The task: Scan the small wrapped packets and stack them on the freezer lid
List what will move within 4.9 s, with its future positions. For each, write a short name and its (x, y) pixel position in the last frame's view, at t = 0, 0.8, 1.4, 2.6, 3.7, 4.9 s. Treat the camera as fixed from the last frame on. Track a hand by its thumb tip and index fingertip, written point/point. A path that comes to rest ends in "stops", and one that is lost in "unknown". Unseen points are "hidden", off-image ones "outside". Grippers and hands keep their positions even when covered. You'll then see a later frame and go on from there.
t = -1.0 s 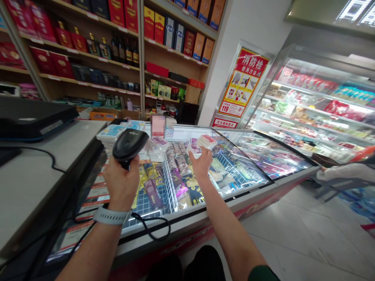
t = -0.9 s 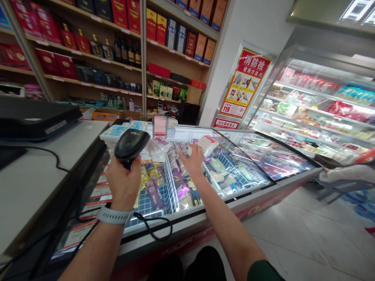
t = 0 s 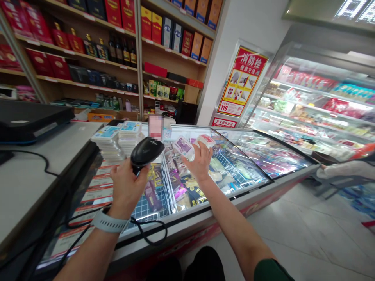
black barcode scanner: (146, 153) (158, 158) (158, 158) (134, 149) (125, 147) (158, 160)
purple-label wrapped packet: (183, 147) (185, 149) (182, 149) (196, 146) (194, 143) (194, 143)
purple-label wrapped packet: hidden hidden hidden (157, 146) (155, 147) (181, 149)
left hand: (148, 164)/(144, 165) (155, 171)/(152, 170) (156, 171)/(152, 170) (138, 161)/(132, 161) (132, 158)/(126, 157) (155, 171)/(153, 171)
right hand: (183, 156)/(192, 146) (185, 158)/(192, 148) (184, 158)/(190, 148) (195, 152)/(204, 151) (152, 152)/(164, 147) (183, 158)/(189, 148)

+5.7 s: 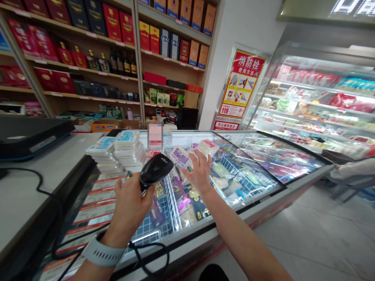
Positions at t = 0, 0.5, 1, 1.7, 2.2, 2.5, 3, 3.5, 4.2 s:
black barcode scanner: (156, 170) (125, 161) (114, 159) (111, 159) (113, 159) (119, 159) (153, 168) (156, 169) (157, 169)
purple-label wrapped packet: (180, 157) (198, 153) (193, 150) (193, 150) (193, 150) (193, 150) hidden hidden hidden
red-label wrapped packet: hidden (153, 157) (153, 157) (155, 156) (157, 158) (160, 158) (181, 157) stops
left hand: (151, 184)/(149, 181) (133, 174)/(126, 179) (121, 171)/(116, 173) (119, 171)/(113, 171) (120, 170)/(114, 170) (125, 172)/(121, 172) (150, 183)/(147, 180) (153, 185)/(150, 182) (153, 184)/(150, 182)
right hand: (182, 167)/(188, 156) (197, 158)/(206, 155) (182, 159)/(189, 156) (153, 164)/(165, 158) (149, 163)/(164, 157) (156, 165)/(169, 157) (183, 167)/(190, 156) stops

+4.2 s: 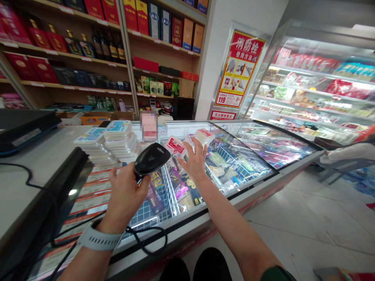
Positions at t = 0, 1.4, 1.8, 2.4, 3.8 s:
black barcode scanner: (152, 159) (109, 150) (107, 150) (123, 152) (151, 161)
red-label wrapped packet: (176, 147) (194, 140) stops
purple-label wrapped packet: hidden (151, 150) (153, 150) (163, 149) (174, 152)
left hand: (148, 174)/(145, 172) (117, 163)/(113, 166) (115, 162)/(112, 163) (127, 164)/(124, 164) (148, 173)/(143, 173)
right hand: (179, 157)/(184, 145) (158, 154)/(165, 156) (151, 156)/(158, 162) (172, 151)/(175, 150) (183, 153)/(184, 153)

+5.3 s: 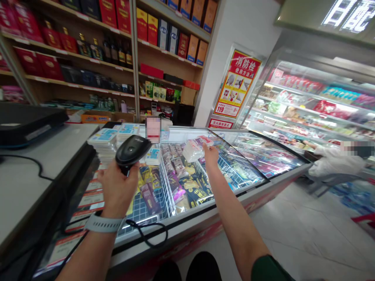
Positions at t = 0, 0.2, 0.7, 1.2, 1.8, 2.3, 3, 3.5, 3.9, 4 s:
black barcode scanner: (132, 151) (126, 150) (122, 149) (122, 150) (128, 151) (158, 161) (159, 162) (157, 161) (145, 155) (139, 153)
blue-label wrapped packet: (153, 154) (153, 154) (153, 154) (155, 152) (158, 155) (185, 154) (185, 155) (184, 155) (197, 146) (204, 142)
left hand: (137, 163)/(132, 164) (132, 162)/(127, 162) (127, 160)/(122, 160) (127, 160)/(123, 162) (132, 161)/(128, 161) (153, 174)/(150, 172) (156, 175)/(151, 174) (154, 174)/(150, 173) (148, 168)/(141, 169) (144, 166)/(136, 168)
right hand: (205, 144)/(208, 147) (202, 148)/(209, 145) (147, 158)/(162, 154) (148, 156)/(165, 153) (156, 162)/(168, 154) (186, 165)/(192, 155) (187, 165)/(192, 155) (185, 165)/(192, 155) (196, 154)/(205, 147) (202, 147)/(210, 144)

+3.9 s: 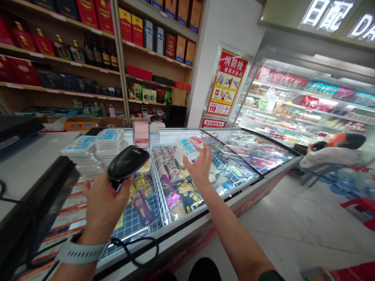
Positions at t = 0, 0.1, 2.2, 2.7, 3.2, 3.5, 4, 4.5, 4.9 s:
black barcode scanner: (128, 163) (120, 161) (100, 159) (134, 165) (142, 167) (141, 167) (142, 167) (143, 168) (139, 167)
blue-label wrapped packet: (187, 148) (195, 143) (190, 144) stops
yellow-label wrapped packet: (145, 165) (145, 165) (151, 161) (169, 160) (173, 158) stops
left hand: (131, 177)/(124, 178) (126, 175)/(118, 178) (107, 173)/(102, 169) (132, 179)/(128, 177) (140, 182)/(134, 183) (141, 182)/(133, 186) (140, 182)/(134, 184) (141, 182)/(136, 182) (138, 181)/(133, 183)
right hand: (186, 156)/(196, 149) (193, 148)/(201, 144) (145, 169)/(160, 162) (172, 171)/(177, 159) (175, 169)/(181, 156) (174, 169)/(180, 156) (174, 169)/(179, 156) (173, 169)/(178, 156) (172, 168)/(182, 156)

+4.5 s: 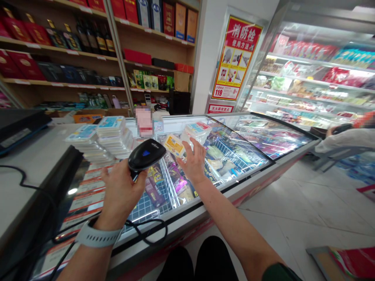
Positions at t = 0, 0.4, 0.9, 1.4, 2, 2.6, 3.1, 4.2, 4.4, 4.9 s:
black barcode scanner: (146, 155) (142, 154) (134, 152) (134, 150) (60, 163) (58, 190) (73, 185) (147, 165) stops
yellow-label wrapped packet: (175, 145) (177, 144) (208, 121) (204, 125) stops
blue-label wrapped packet: (111, 123) (111, 123) (111, 123) (111, 123) (111, 123) (114, 123) hidden (174, 149) stops
left hand: (145, 169)/(140, 169) (142, 168)/(137, 170) (135, 164)/(131, 165) (133, 164)/(131, 163) (65, 182)/(60, 186) (49, 216)/(49, 205) (67, 206)/(66, 197) (141, 180)/(143, 170) stops
right hand: (178, 156)/(183, 143) (177, 155)/(187, 143) (207, 123)/(215, 122) (213, 123)/(217, 123) (134, 132)/(137, 143) (122, 123)/(132, 124) (135, 121)/(141, 121) (183, 153)/(185, 152) stops

